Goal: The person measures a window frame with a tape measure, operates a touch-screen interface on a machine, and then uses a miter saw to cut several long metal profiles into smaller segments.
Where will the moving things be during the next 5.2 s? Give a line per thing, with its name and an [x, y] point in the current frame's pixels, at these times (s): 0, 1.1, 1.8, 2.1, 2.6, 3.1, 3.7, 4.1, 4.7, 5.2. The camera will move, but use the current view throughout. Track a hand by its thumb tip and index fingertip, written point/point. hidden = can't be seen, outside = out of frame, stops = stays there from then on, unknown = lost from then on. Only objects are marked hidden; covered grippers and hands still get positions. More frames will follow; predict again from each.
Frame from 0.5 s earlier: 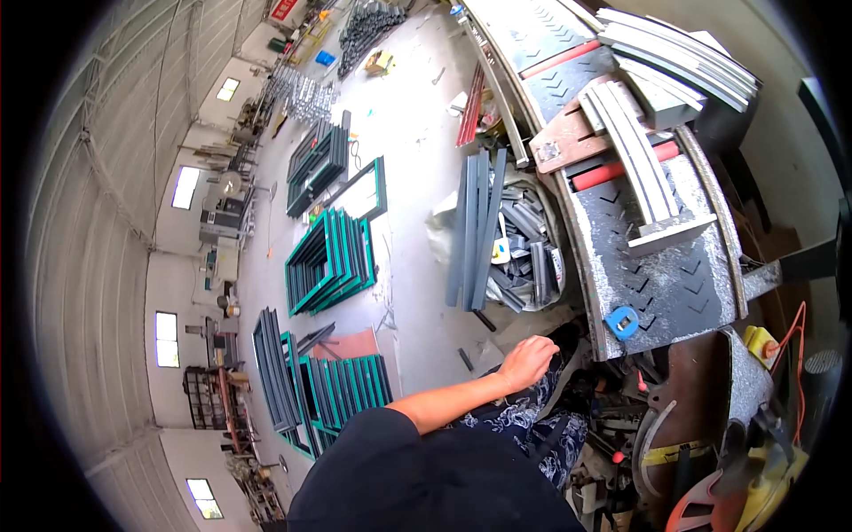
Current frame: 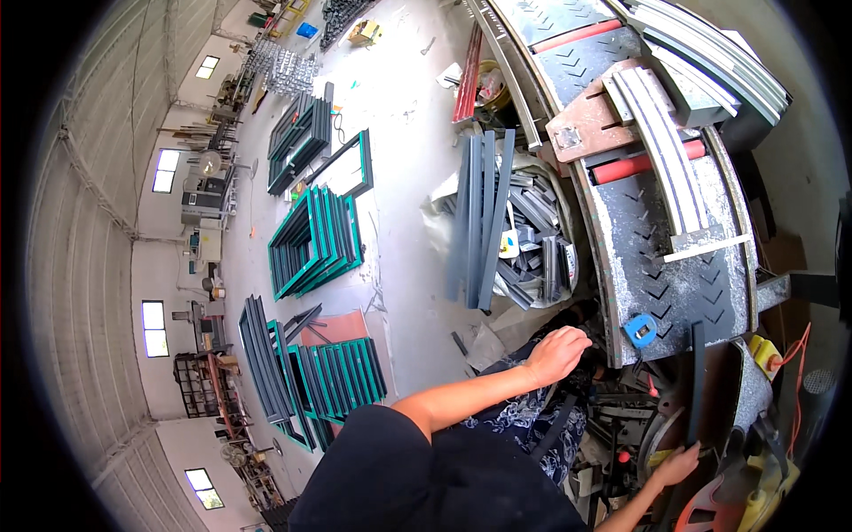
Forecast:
dark gray metal profile: [696, 383] [724, 352] [726, 367] [725, 359] [722, 366] [716, 347] [722, 331] [721, 334] [705, 361] [604, 328]
yellow miter saw head with handle: [756, 492] [756, 492] [756, 492] [756, 492] [714, 522] [696, 474] [717, 452] [711, 444] hidden hidden
left hand: [580, 353]/[588, 343] [714, 315]/[722, 311] [713, 343]/[726, 339] [712, 338]/[723, 334] [713, 337]/[722, 334] [713, 321]/[725, 321] [714, 312]/[725, 308] [714, 313]/[725, 311] [691, 342]/[706, 336] [530, 343]/[530, 321]
right hand: [684, 449]/[699, 442] [705, 421]/[696, 413] [715, 409]/[708, 404] unknown

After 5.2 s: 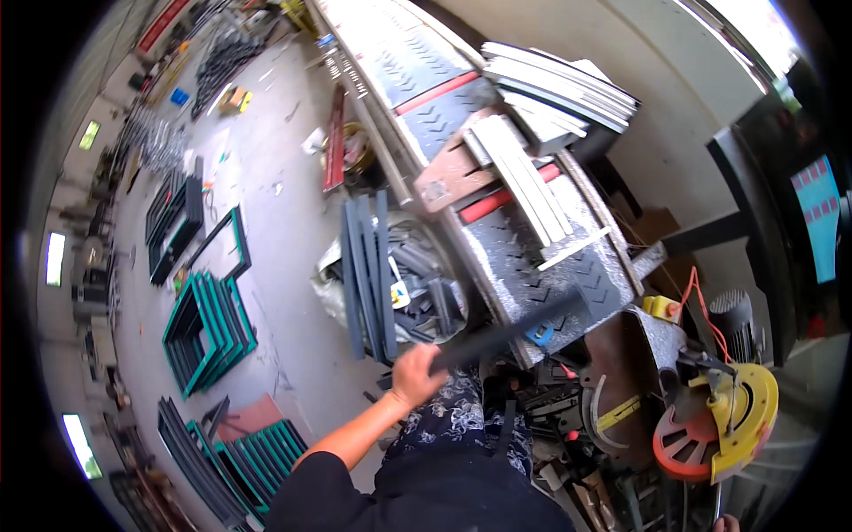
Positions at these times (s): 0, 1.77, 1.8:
dark gray metal profile: [503, 335] [370, 258] [376, 256]
left hand: [445, 370]/[438, 351] [404, 325]/[382, 313] [407, 328]/[386, 317]
right hand: [720, 522]/[722, 520] [729, 512]/[746, 512] [713, 512]/[737, 512]

